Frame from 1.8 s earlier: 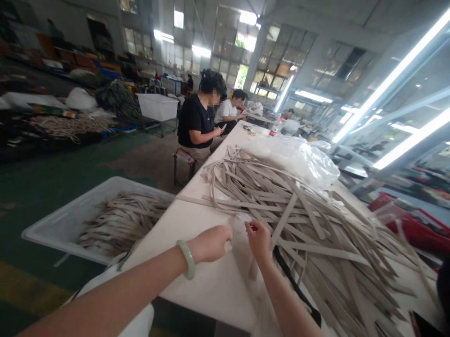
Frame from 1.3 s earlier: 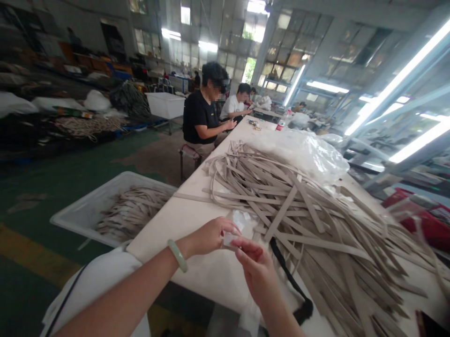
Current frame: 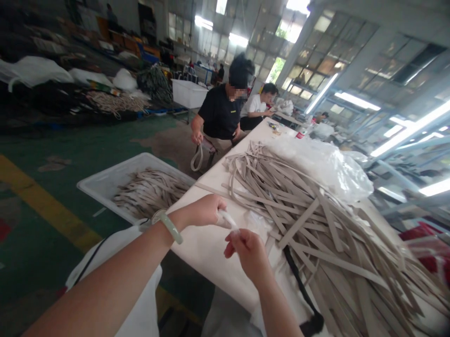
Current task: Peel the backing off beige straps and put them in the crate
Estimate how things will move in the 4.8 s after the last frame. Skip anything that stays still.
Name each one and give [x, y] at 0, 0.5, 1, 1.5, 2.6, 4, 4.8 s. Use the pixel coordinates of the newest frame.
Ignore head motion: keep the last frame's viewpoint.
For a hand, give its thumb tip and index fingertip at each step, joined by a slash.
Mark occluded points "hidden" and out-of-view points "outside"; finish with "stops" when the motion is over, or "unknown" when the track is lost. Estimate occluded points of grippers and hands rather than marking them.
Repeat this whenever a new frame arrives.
beige strap: hidden hidden hidden hidden hidden [292, 242] [313, 297]
translucent plastic strip: [229, 221] [213, 225] [200, 220] [207, 212] [190, 187] [208, 224] [231, 265]
left hand: [230, 224]/[226, 220] [227, 202]/[222, 205] [210, 188]/[199, 198] [204, 183]/[205, 193] [201, 182]/[200, 185] [217, 225]/[214, 227] [232, 268]/[229, 270]
right hand: [229, 229]/[225, 240] [212, 213]/[207, 225] [206, 204]/[191, 223] [205, 213]/[198, 228] [213, 193]/[216, 193] [233, 219]/[232, 222] [243, 266]/[244, 276]

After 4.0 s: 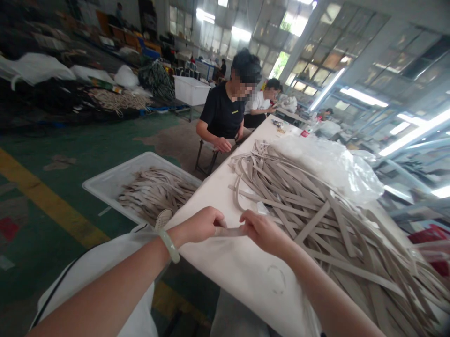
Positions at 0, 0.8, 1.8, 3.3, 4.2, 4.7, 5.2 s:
beige strap: [309, 253] [334, 312] outside [218, 293] [291, 305] [285, 308] [329, 278]
translucent plastic strip: [219, 231] [244, 275] [253, 287] [265, 281] [257, 293] [272, 303] [320, 280]
left hand: [228, 232]/[225, 234] [245, 278]/[242, 279] [266, 293]/[254, 296] [273, 284]/[262, 284] [282, 304]/[265, 294] [293, 318]/[276, 307] [269, 291]/[256, 296]
right hand: [244, 225]/[243, 228] [257, 276]/[258, 285] unknown

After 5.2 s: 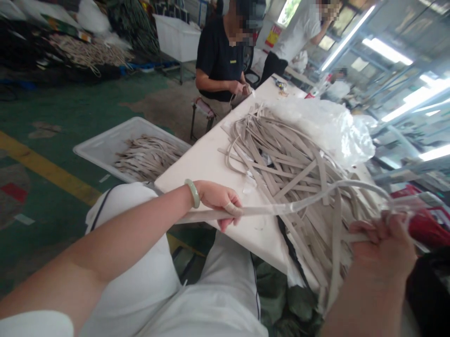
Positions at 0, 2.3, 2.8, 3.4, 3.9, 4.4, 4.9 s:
beige strap: [295, 206] [166, 85] [131, 157] hidden hidden hidden hidden
translucent plastic strip: [288, 208] [158, 84] [120, 152] hidden hidden hidden hidden
translucent plastic strip: hidden hidden hidden hidden [254, 181] [238, 192] [212, 213]
left hand: [245, 217]/[235, 223] [147, 97]/[145, 111] [98, 145]/[103, 151] [182, 138]/[185, 129] [245, 179]/[251, 183] [225, 201]/[229, 203] [195, 218]/[186, 225]

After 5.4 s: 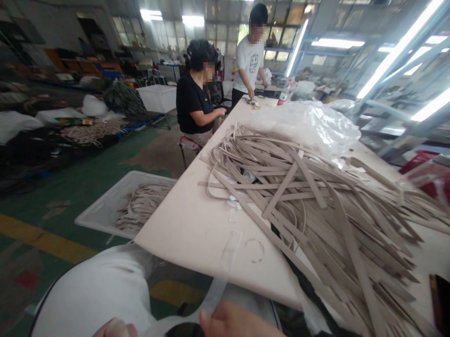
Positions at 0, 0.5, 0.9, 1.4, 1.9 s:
translucent plastic strip: [214, 292] [222, 317] [214, 291] [202, 251] [202, 244]
right hand: [200, 317]/outside [216, 281]/[201, 304] [200, 299]/[192, 319] [192, 273]/[188, 306] [205, 235]/[198, 248]

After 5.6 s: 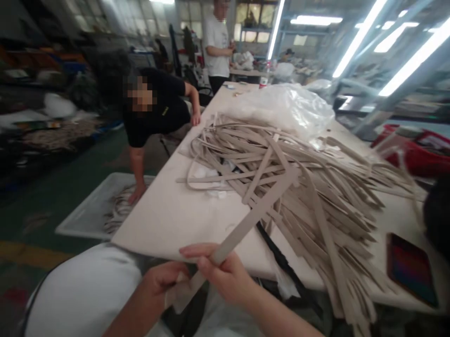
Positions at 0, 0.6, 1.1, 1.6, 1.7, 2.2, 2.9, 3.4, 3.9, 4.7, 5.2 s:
beige strap: [236, 236] [187, 276] [162, 299] [187, 184] [172, 205] [136, 270] [88, 214] [88, 241] hidden hidden hidden
translucent plastic strip: [178, 295] [171, 290] [145, 317] [176, 191] [178, 210] [129, 210] [69, 211] [75, 246] hidden hidden hidden
translucent plastic strip: hidden hidden hidden hidden hidden hidden hidden hidden hidden [210, 194] [177, 213]
left hand: [192, 287]/[182, 305] [185, 278]/[185, 290] [172, 272]/[189, 268] [172, 228]/[178, 244] [174, 216]/[181, 228] [138, 297]/[174, 273] [57, 230]/[74, 215] [86, 231]/[86, 226] unknown
right hand: [204, 254]/[189, 249] [192, 247]/[171, 250] [181, 249]/[166, 256] unknown

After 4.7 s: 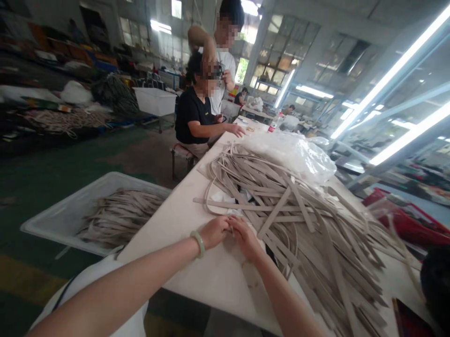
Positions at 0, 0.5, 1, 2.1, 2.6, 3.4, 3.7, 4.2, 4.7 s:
beige strap: [280, 204] [280, 204] [280, 204] [280, 204] [280, 204] [274, 206] [270, 207] [279, 217] [269, 211]
translucent plastic strip: [231, 221] [203, 237] [153, 296] [222, 281] [214, 279] [213, 269] [216, 272] [218, 274] [215, 277]
left hand: [228, 233]/[233, 237] [178, 242]/[180, 263] [187, 274]/[175, 277] [223, 227]/[218, 221] [235, 234]/[230, 240] [232, 240]/[222, 241] [234, 245]/[229, 251] [239, 258]/[230, 262] [237, 257]/[228, 264]
right hand: [235, 229]/[225, 223] [232, 220]/[233, 207] [227, 232]/[225, 214] [232, 250]/[230, 257] [223, 262]/[225, 274] unknown

